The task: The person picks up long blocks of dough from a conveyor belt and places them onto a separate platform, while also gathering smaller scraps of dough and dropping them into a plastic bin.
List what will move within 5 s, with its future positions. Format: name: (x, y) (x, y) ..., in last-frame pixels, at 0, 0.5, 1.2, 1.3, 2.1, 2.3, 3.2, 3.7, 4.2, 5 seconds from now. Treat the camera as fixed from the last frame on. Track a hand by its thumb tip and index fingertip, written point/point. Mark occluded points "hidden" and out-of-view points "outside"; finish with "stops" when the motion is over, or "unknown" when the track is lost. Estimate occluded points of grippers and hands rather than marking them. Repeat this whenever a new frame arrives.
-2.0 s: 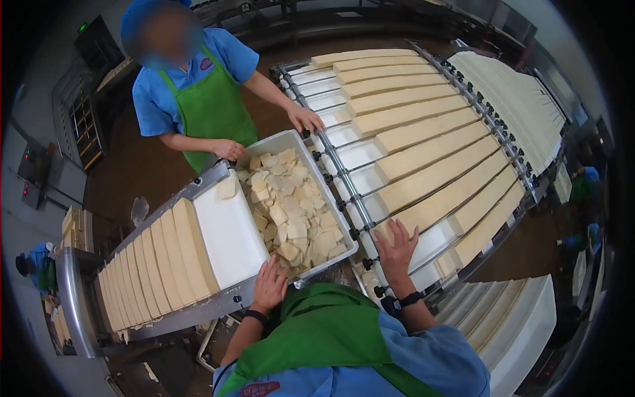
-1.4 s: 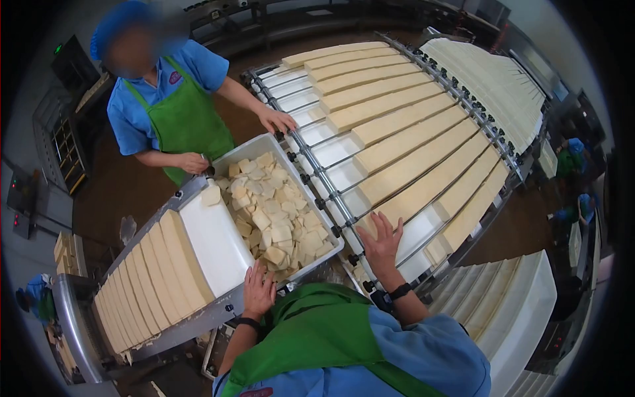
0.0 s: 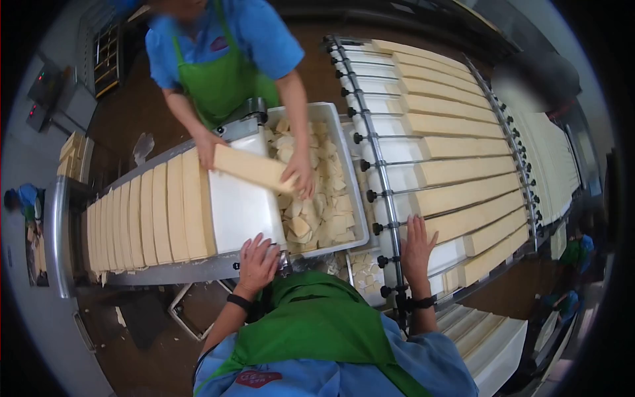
long dough block: (196, 203) (196, 203) (198, 199) (205, 196) (324, 198) (419, 239) (457, 255) (458, 248) (453, 253) (453, 253)
long dough block: (177, 208) (177, 208) (177, 208) (177, 208) (177, 208) (177, 208) (177, 208) (177, 208) (207, 197) (239, 190)
left hand: (276, 260)/(277, 247) (211, 250)/(186, 249) (225, 241)/(197, 238) (226, 240)/(199, 234) (279, 235)/(269, 210) (367, 262)/(377, 229) (410, 270)/(429, 247) (298, 224)/(286, 203) (229, 242)/(199, 239) (240, 233)/(215, 214)
right hand: (402, 241)/(408, 220) (249, 206)/(246, 182) (198, 168)/(203, 154) (210, 164)/(217, 150) (354, 186)/(376, 175) (460, 235)/(472, 235) (414, 272)/(435, 253) (399, 261)/(424, 236) (205, 166)/(205, 148) (254, 147)/(268, 136)

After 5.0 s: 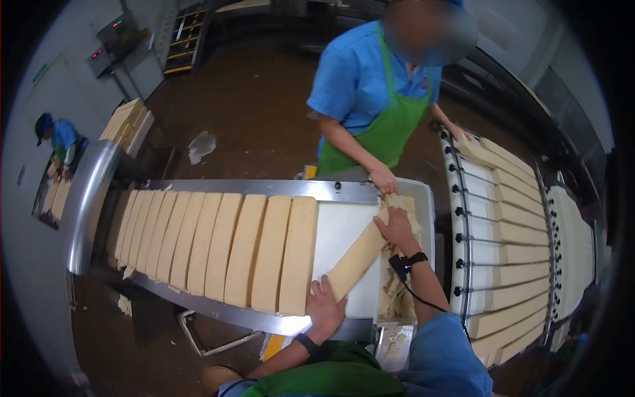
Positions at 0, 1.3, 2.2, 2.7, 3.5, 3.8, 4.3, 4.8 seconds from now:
long dough block: (355, 260) (463, 373) (469, 370) (476, 368) (484, 367) stops
small dough scrap: hidden (466, 353) (466, 353) (466, 353) (438, 346) hidden hidden hidden
left hand: (344, 301)/(324, 277) outside/(462, 375) (452, 390)/(462, 368) (462, 382)/(471, 363) (441, 348)/(458, 332) (415, 313)/(419, 297) (388, 338)/(399, 329) (387, 339)/(398, 331)
right hand: (374, 219)/(388, 212) (490, 358)/(491, 360) (490, 356)/(498, 354) (490, 365)/(496, 364) (452, 382)/(457, 375) (452, 380)/(459, 375) stops

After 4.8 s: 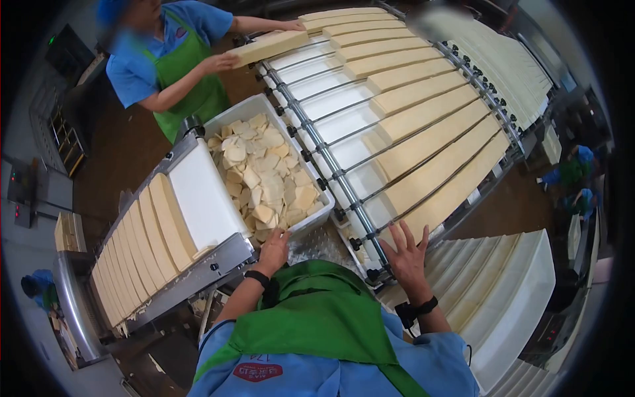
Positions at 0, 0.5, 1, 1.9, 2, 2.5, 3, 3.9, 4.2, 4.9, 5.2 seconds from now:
long dough block: (426, 213) (433, 204) (441, 186) stops
long dough block: (173, 222) (173, 222) (173, 222) (188, 206) (189, 206) (241, 141) (331, 93) (336, 84) (346, 85) stops
long dough block: (148, 243) (148, 243) (148, 243) (148, 243) (148, 243) (148, 243) (148, 243) (148, 243) (148, 243) (160, 232) (175, 219)
left hand: (286, 246)/(291, 232) (242, 238)/(242, 227) (191, 254)/(170, 260) (192, 242)/(168, 234) (197, 240)/(173, 234) (226, 186)/(203, 169) (308, 103)/(292, 82) (220, 176)/(207, 159) (170, 257)/(154, 256) (183, 254)/(163, 261) (189, 248)/(166, 245)
right hand: (389, 250)/(382, 242) (384, 253)/(385, 224) (191, 212)/(181, 195) (190, 168)/(199, 153) (192, 169)/(201, 154) (263, 118)/(278, 101) (350, 89)/(368, 84) (305, 114)/(305, 86) (309, 114)/(304, 89) (150, 203)/(146, 192) (175, 187)/(170, 172)

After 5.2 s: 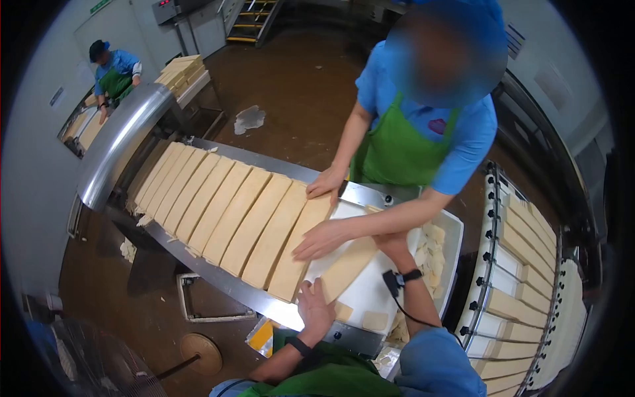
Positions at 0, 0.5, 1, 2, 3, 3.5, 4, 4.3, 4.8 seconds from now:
long dough block: (348, 266) (392, 284) (494, 328) (510, 327) stops
left hand: (334, 303)/(318, 278) (353, 306)/(348, 279) (467, 332)/(489, 312) (484, 317)/(492, 307) (393, 325)/(397, 318) (383, 337)/(385, 333) (380, 345)/(382, 337) (383, 342)/(386, 333) (310, 308)/(302, 297)
right hand: (367, 231)/(377, 215) (416, 274)/(431, 266) (508, 324)/(510, 327) (485, 324)/(499, 316) (480, 320)/(487, 314) (482, 320)/(485, 314) (482, 320)/(482, 314) (480, 319)/(481, 314) (473, 319)/(491, 307)

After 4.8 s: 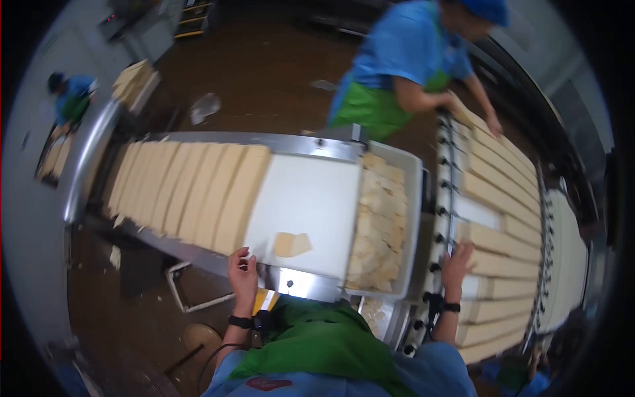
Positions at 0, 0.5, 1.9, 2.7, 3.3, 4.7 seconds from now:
long dough block: (242, 199) (235, 195) (463, 274) (485, 291) stops
left hand: (255, 258)/(246, 249) (246, 246)/(218, 233) (412, 282)/(429, 255) (463, 288)/(471, 270) (443, 277)/(464, 265) (352, 275)/(357, 265)
right hand: (445, 256)/(464, 240) (264, 170)/(266, 153) (483, 275)/(492, 276) (484, 281)/(495, 286) (449, 288)/(460, 273) (450, 284)/(450, 278)

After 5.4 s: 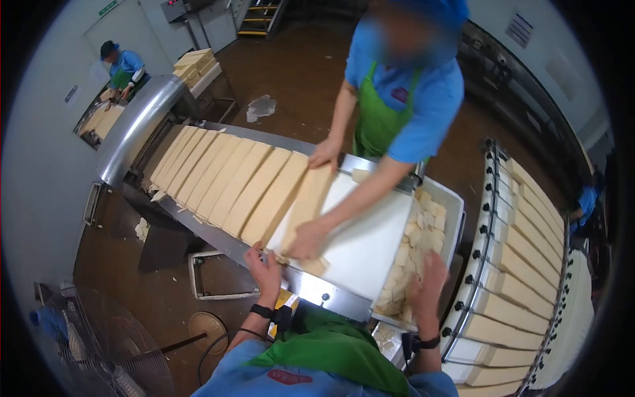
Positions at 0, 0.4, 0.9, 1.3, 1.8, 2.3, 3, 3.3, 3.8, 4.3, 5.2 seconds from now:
long dough block: (277, 200) (276, 196) (283, 198) (337, 223) (409, 276) (474, 360) (487, 365) (490, 365) (488, 361) stops
left hand: (273, 253)/(259, 243) (270, 242)/(249, 226) (279, 241)/(259, 222) (302, 250)/(299, 216) (351, 267)/(363, 245) (443, 365)/(465, 344) (464, 356)/(478, 343) (461, 351)/(480, 344) (416, 302)/(428, 286) (384, 322)/(399, 305) (371, 321)/(380, 310)
right hand: (414, 277)/(426, 254) (297, 180)/(302, 164) (304, 176)/(314, 165) (371, 217)/(390, 213) (426, 284)/(445, 286) (490, 350)/(489, 355) (471, 354)/(483, 356) (457, 355)/(477, 349) (449, 354)/(461, 348) (451, 352)/(461, 346) (454, 353)/(457, 345)

